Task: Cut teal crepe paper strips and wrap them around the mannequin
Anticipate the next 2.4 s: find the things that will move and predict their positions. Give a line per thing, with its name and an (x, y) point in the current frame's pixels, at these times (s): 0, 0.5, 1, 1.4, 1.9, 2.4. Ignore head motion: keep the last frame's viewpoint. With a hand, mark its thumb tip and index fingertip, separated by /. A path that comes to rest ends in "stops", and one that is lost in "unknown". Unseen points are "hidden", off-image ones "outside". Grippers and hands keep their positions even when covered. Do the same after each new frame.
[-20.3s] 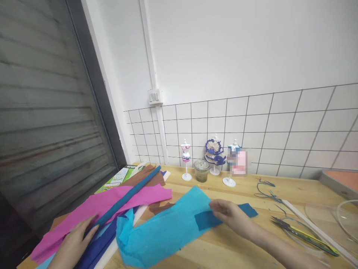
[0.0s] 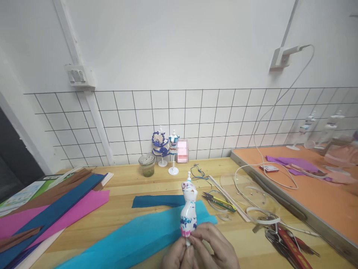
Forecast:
small white mannequin with paper scraps: (189, 213) (186, 210) (177, 206) (170, 202) (168, 202) (175, 202)
yellow and green handled scissors: (219, 201) (219, 201) (219, 201) (211, 199) (191, 233) (196, 230)
small pink crepe paper strip: (186, 233) (185, 230) (176, 222) (171, 217) (168, 217) (174, 218)
right hand: (193, 238)/(189, 238) (195, 237)/(190, 232) (197, 219)/(191, 220) (211, 200)/(215, 204) (184, 239)/(180, 236) (189, 236)/(186, 232)

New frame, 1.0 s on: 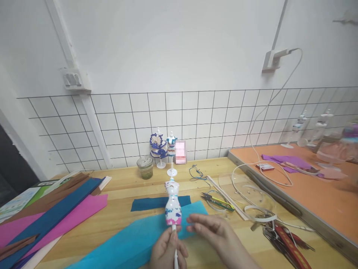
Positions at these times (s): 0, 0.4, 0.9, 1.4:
small white mannequin with paper scraps: (176, 207) (169, 204) (167, 204) (174, 204)
yellow and green handled scissors: (217, 202) (209, 200) (190, 234) (196, 231)
small pink crepe paper strip: (176, 224) (170, 219) (168, 219) (174, 220)
right hand: (196, 220)/(190, 221) (210, 200)/(214, 204) (184, 240)/(180, 237) (189, 237)/(185, 233)

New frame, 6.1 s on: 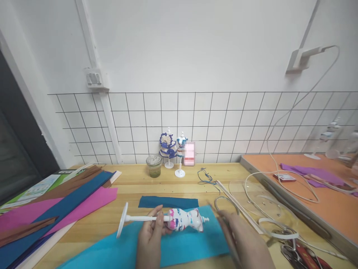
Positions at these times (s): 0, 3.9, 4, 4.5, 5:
small white mannequin with paper scraps: (182, 220) (203, 221) (198, 215) (182, 205) (191, 211)
yellow and green handled scissors: (228, 228) (257, 221) stops
small pink crepe paper strip: (171, 220) (200, 244) (200, 244) (199, 238) hidden
left hand: (165, 212)/(163, 207) (194, 240)/(195, 224) (195, 239)/(198, 229) (181, 223)/(181, 249) (187, 230)/(188, 218)
right hand: (221, 224)/(218, 217) (201, 248)/(207, 264) (203, 250)/(210, 267) (212, 246)/(219, 265) (211, 231)/(203, 221)

